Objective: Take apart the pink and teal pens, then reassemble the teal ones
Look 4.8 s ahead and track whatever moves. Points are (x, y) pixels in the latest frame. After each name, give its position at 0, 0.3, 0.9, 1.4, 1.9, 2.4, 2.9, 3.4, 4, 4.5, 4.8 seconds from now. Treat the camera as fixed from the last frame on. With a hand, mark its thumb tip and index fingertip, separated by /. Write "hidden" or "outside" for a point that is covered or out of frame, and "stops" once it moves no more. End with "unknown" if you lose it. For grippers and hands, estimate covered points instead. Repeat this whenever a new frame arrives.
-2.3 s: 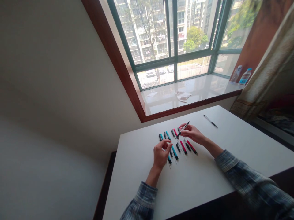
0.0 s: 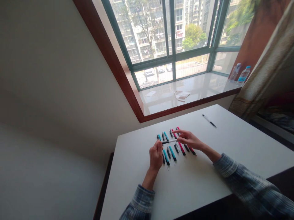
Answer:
white pen with black grip: (170, 142) (172, 144) (174, 147) (174, 147) (173, 147) (179, 143) (180, 144) (190, 121) (190, 119) (178, 134) (172, 143)
left hand: (160, 142)/(162, 150) (161, 142)/(162, 151) (165, 144)/(163, 155) (166, 145)/(164, 156) (167, 145)/(165, 157) (172, 147)/(166, 156) (170, 146)/(170, 156) (171, 146)/(172, 148) (169, 145)/(171, 148) (166, 142)/(167, 142) (164, 140)/(167, 137)
right hand: (177, 141)/(172, 134) (176, 140)/(172, 144) (175, 146)/(170, 147) (174, 151)/(173, 149) (172, 149)/(173, 150) (173, 150)/(173, 146) (173, 150)/(172, 148) (185, 123)/(185, 123) (186, 121)/(186, 119) (177, 131)/(172, 136) (171, 141)/(170, 146)

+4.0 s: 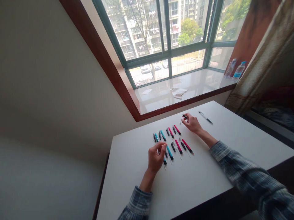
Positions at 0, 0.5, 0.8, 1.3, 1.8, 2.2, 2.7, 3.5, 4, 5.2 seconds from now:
white pen with black grip: (187, 117) (175, 134) (169, 143) (168, 151) (168, 150) (163, 146) (163, 145) (162, 143) (166, 137) (164, 140)
left hand: (166, 145)/(167, 148) (162, 142)/(164, 142) (160, 141)/(163, 137) (159, 142)/(166, 144) (160, 142)/(165, 146) (159, 141)/(164, 145) (159, 140)/(165, 145) (159, 140)/(165, 145) (165, 136)/(170, 135) (166, 142)/(166, 141)
right hand: (182, 120)/(182, 118) (173, 130)/(168, 135) (167, 141)/(167, 146) (166, 146)/(167, 154) (165, 147)/(167, 155) (164, 146)/(166, 155) (164, 146)/(165, 154) (164, 145)/(166, 154) (169, 140)/(170, 145) (168, 145)/(168, 147)

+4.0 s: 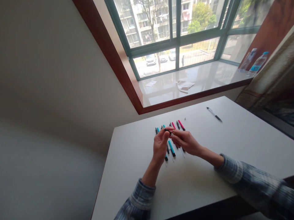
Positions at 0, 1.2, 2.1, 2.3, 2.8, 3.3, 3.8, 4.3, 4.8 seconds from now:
white pen with black grip: (170, 133) (167, 136) (165, 135) (164, 136) (164, 136) (163, 135) (161, 133) (159, 135) (162, 139)
left hand: (169, 132)/(174, 131) (169, 138)/(169, 137) (168, 136)/(166, 136) (168, 136)/(166, 136) (168, 135)/(166, 137) (166, 135)/(164, 135) (161, 134)/(160, 132) (161, 135)/(160, 135) (169, 137)/(169, 138)
right hand: (172, 137)/(174, 142) (171, 141)/(171, 144) (170, 142)/(172, 141) (169, 142)/(171, 140) (170, 141)/(170, 141) (170, 141)/(174, 140) (170, 143)/(171, 148) (172, 139)/(171, 146) (172, 140)/(171, 149)

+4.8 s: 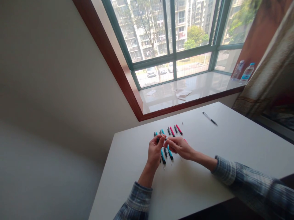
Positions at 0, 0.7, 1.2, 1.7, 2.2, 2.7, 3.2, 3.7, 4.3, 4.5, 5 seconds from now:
white pen with black grip: (158, 139) (154, 140) (150, 136) (150, 138) (151, 139) (153, 139) (163, 143) (167, 146) (165, 144) (165, 144) (163, 141)
thin pen refill: (165, 139) (165, 139) (188, 117) (186, 126) stops
left hand: (165, 137)/(166, 139) (160, 135)/(161, 137) (156, 131)/(157, 132) (156, 132)/(157, 134) (158, 133)/(159, 135) (160, 134)/(160, 135) (171, 138)/(171, 138) (174, 141)/(175, 140) (170, 141)/(171, 137) (170, 140)/(171, 137) (169, 140)/(169, 133)
right hand: (167, 140)/(167, 149) (166, 144)/(169, 145) (191, 122)/(193, 123) (188, 128)/(193, 130) (188, 131)/(191, 133) (187, 132)/(191, 134) (177, 136)/(178, 134) (175, 140)/(174, 141) (185, 123)/(185, 124) stops

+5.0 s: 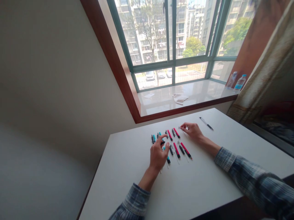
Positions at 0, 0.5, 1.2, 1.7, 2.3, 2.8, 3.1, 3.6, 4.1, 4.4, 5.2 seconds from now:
black pen cap with clip: hidden hidden hidden hidden hidden hidden (168, 139) (171, 140) (171, 142) (171, 141) (181, 129)
left hand: (168, 143)/(168, 136) (169, 144)/(169, 137) (168, 144)/(169, 137) (169, 144)/(170, 138) (169, 144)/(170, 137) (167, 143)/(169, 136) (167, 143)/(170, 137) (173, 144)/(169, 132) (174, 144)/(167, 132) (173, 144)/(167, 131) (171, 144)/(165, 131)
right hand: (181, 127)/(181, 128) (182, 129)/(182, 129) (184, 131)/(185, 131) (183, 132)/(184, 131) (183, 132)/(184, 131) (183, 131)/(183, 129) (175, 139)/(175, 136) (173, 146)/(172, 140) (173, 152)/(170, 142) (173, 151)/(170, 141) (183, 133)/(181, 127)

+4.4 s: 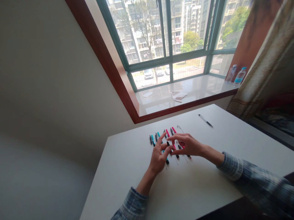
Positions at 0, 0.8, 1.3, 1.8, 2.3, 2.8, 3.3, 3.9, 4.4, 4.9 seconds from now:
white pen with black grip: hidden hidden hidden hidden hidden hidden (172, 139) (172, 139) (181, 119) (186, 125)
black pen cap with clip: (168, 144) (180, 129) stops
left hand: (171, 145)/(165, 132) (169, 146)/(163, 132) (170, 147)/(163, 132) (169, 147)/(163, 132) (169, 145)/(168, 134) (173, 146)/(174, 143) (169, 142)/(168, 140) (170, 143)/(168, 142) stops
right hand: (172, 154)/(168, 142) (182, 133)/(180, 126) (183, 134)/(179, 128) (183, 134)/(180, 127) (177, 133)/(170, 131) (175, 148)/(166, 141) (175, 135)/(174, 136) (176, 134)/(174, 134) (185, 119)/(184, 118) (190, 128)/(187, 126)

